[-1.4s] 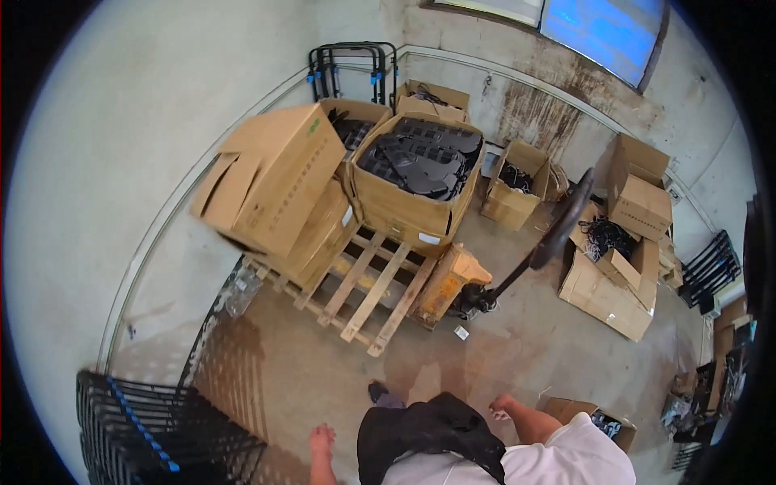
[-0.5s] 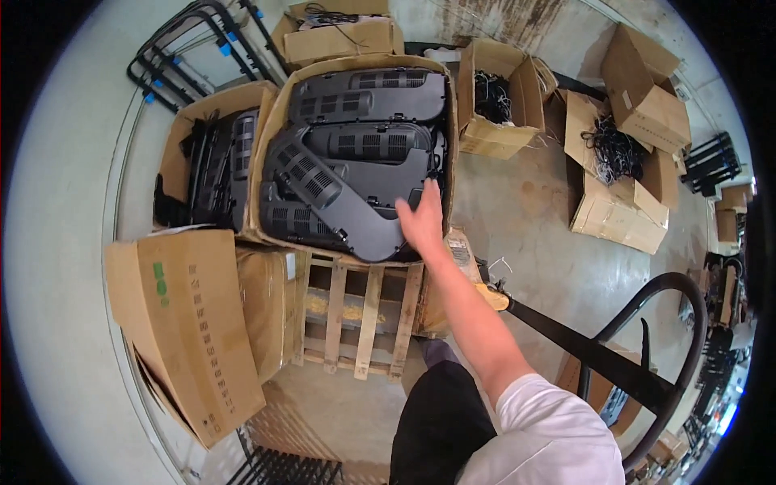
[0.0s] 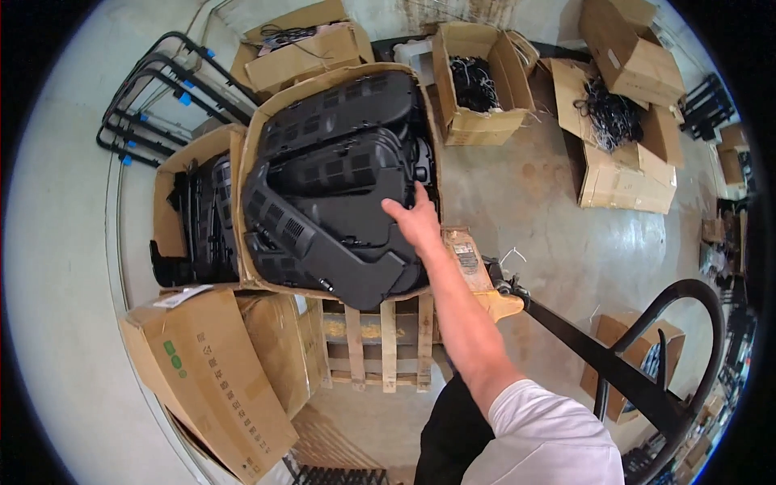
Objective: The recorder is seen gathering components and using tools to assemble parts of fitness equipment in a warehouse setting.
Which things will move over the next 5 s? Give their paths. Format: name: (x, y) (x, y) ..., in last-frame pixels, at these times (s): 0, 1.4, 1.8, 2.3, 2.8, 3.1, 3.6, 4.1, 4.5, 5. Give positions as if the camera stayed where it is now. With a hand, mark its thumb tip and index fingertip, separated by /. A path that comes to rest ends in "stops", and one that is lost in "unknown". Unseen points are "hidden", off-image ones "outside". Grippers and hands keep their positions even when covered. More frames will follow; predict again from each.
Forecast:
stack of black vented plastic covers: (333, 228) (327, 219) (314, 225) (302, 217) (293, 211) (333, 229) (333, 222) stops
right hand: (383, 204)/(416, 184) (330, 238)/(354, 201) (317, 242)/(337, 205) unknown

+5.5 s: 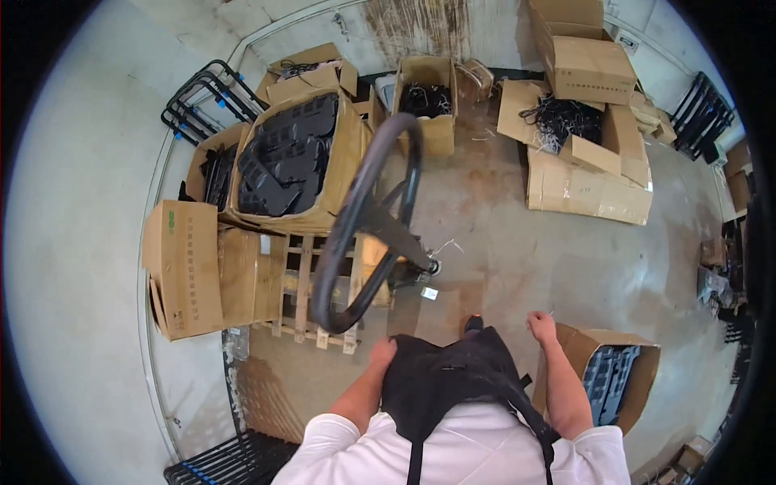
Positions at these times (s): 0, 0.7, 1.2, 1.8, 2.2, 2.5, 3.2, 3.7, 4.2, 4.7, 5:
open cardboard box of black plastic covers: (297, 161) (297, 161) (297, 161) (306, 160) (321, 174) (319, 169) (318, 178) (319, 173) (320, 173) (328, 136) (361, 116)
stack of black vented plastic covers: (276, 176) (276, 176) (276, 176) (276, 176) (276, 176) (276, 176) (283, 175) (276, 180) (279, 183) (284, 134) (335, 118)
left hand: (396, 339)/(390, 341) (481, 227)/(479, 233) (441, 222)/(443, 227) (335, 208)/(351, 211) (325, 226)/(333, 225) (322, 240)/(330, 237) (285, 246)/(284, 258) (277, 231)/(291, 253) (283, 223)/(300, 240) (294, 186)/(313, 194) (349, 145)/(370, 166)
right hand: (529, 318)/(528, 318) (559, 263)/(561, 267) (442, 108)/(449, 109) (332, 99)/(346, 96) (328, 96)/(339, 95) (337, 98)/(349, 97) (333, 99)/(340, 97) (326, 103)/(339, 97) (337, 103)/(347, 100) (348, 64)/(351, 65) (368, 48)/(368, 48)

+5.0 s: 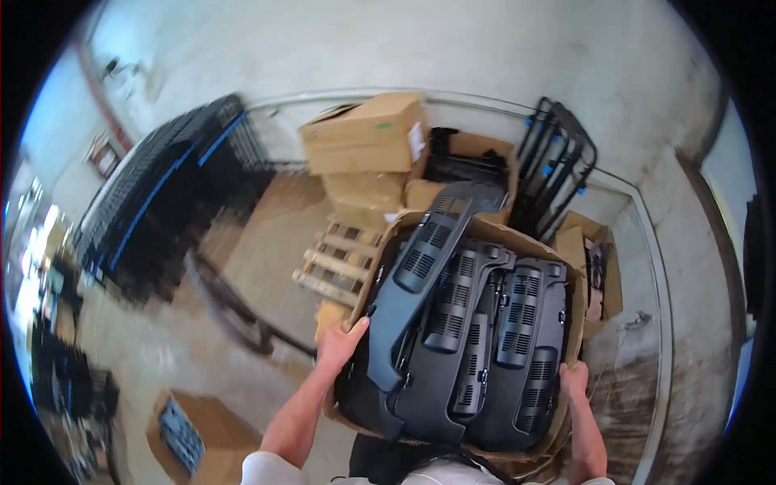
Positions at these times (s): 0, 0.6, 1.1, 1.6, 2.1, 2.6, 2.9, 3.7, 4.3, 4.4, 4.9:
open cardboard box of black plastic covers: (458, 339) (434, 396) (391, 440) outside outside outside outside outside hidden hidden hidden
stack of black vented plastic covers: (418, 309) (387, 383) (333, 460) outside hidden hidden hidden hidden hidden hidden hidden
left hand: (361, 316)/(349, 332) (341, 418)/(339, 424) outside outside unknown
right hand: (563, 366)/(565, 365) (564, 353)/(570, 360) (512, 335)/(522, 336) (259, 375)/(269, 368) (177, 469)/(180, 463) outside outside (110, 478)/(112, 476) (100, 480)/(101, 479) (99, 482)/(101, 481) unknown

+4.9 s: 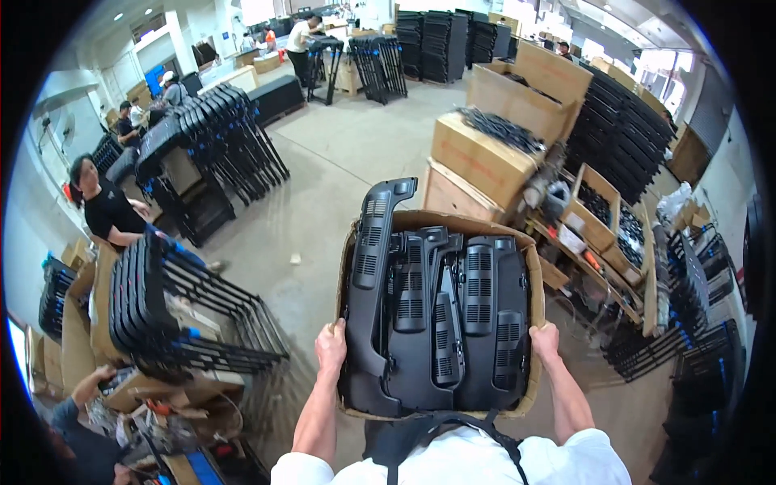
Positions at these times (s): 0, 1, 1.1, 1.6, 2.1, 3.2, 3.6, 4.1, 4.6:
open cardboard box of black plastic covers: (439, 315) (355, 173) (358, 169) (376, 164) (399, 152) (412, 164) stops
stack of black vented plastic covers: (388, 297) (322, 157) (331, 149) (352, 138) (383, 123) (404, 133) (401, 142) (403, 146) (408, 146)
left hand: (339, 323)/(338, 331) (291, 156)/(290, 166) (299, 147)/(298, 156) (326, 134)/(323, 142) (365, 116)/(358, 123) (396, 132)/(395, 126) (384, 139)/(386, 136) (393, 139)/(388, 142) (394, 139)/(390, 144)
right hand: (534, 331)/(535, 328) (425, 180)/(427, 184) (426, 177)/(428, 181) (431, 175)/(435, 178) (443, 165)/(446, 170) (420, 149)/(425, 155) (404, 155)/(410, 162) (419, 160)/(430, 177) (410, 143)/(421, 160)

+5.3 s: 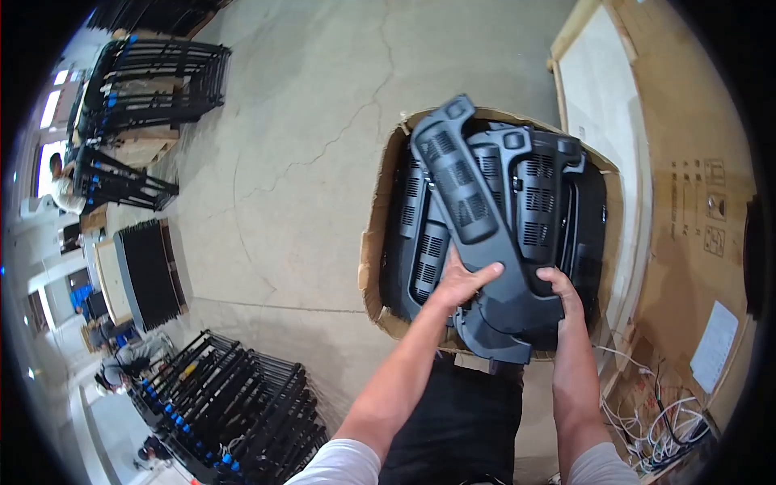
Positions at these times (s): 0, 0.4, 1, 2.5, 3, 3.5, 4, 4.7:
stack of black vented plastic covers: (495, 230) (500, 241) (559, 331) hidden hidden hidden hidden hidden
single black vented plastic cover: hidden hidden hidden hidden hidden (542, 256) (534, 214) (498, 221)
left hand: (494, 266)/(463, 243) (509, 292)/(484, 249) (513, 436)/(487, 318) unknown
right hand: (540, 274)/(525, 257) (552, 296)/(530, 272) (567, 397)/(555, 345) unknown

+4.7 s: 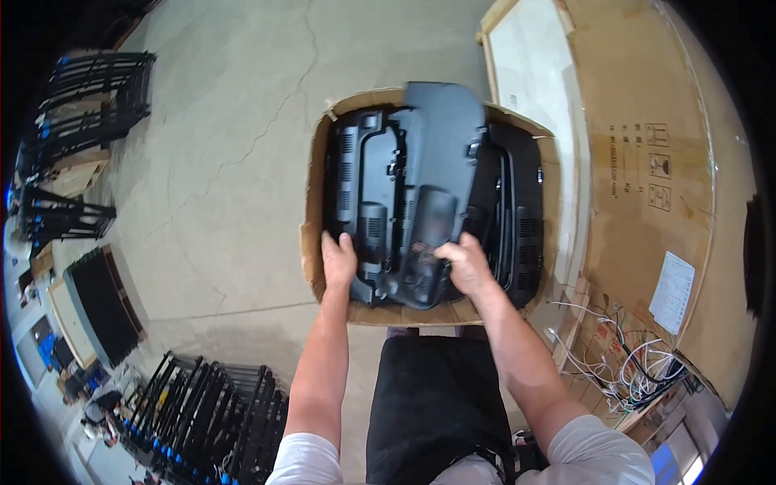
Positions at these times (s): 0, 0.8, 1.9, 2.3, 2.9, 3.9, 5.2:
thick stack of black vented plastic covers: (424, 212) (439, 212) (446, 213) (462, 218) (475, 239) (534, 335) hidden
single black vented plastic cover: (436, 194) (417, 198) (432, 189) (459, 191) (476, 207) (473, 195) hidden
left hand: (342, 231)/(323, 227) (365, 223)/(333, 215) (420, 232)/(403, 214) (449, 243)/(437, 225) (447, 264)/(440, 239) (365, 400)/(380, 272) unknown
right hand: (440, 251)/(430, 234) (528, 220)/(537, 220) (518, 233)/(499, 231) (537, 246)/(521, 236) (545, 279)/(522, 266) (649, 324)/(596, 292) unknown

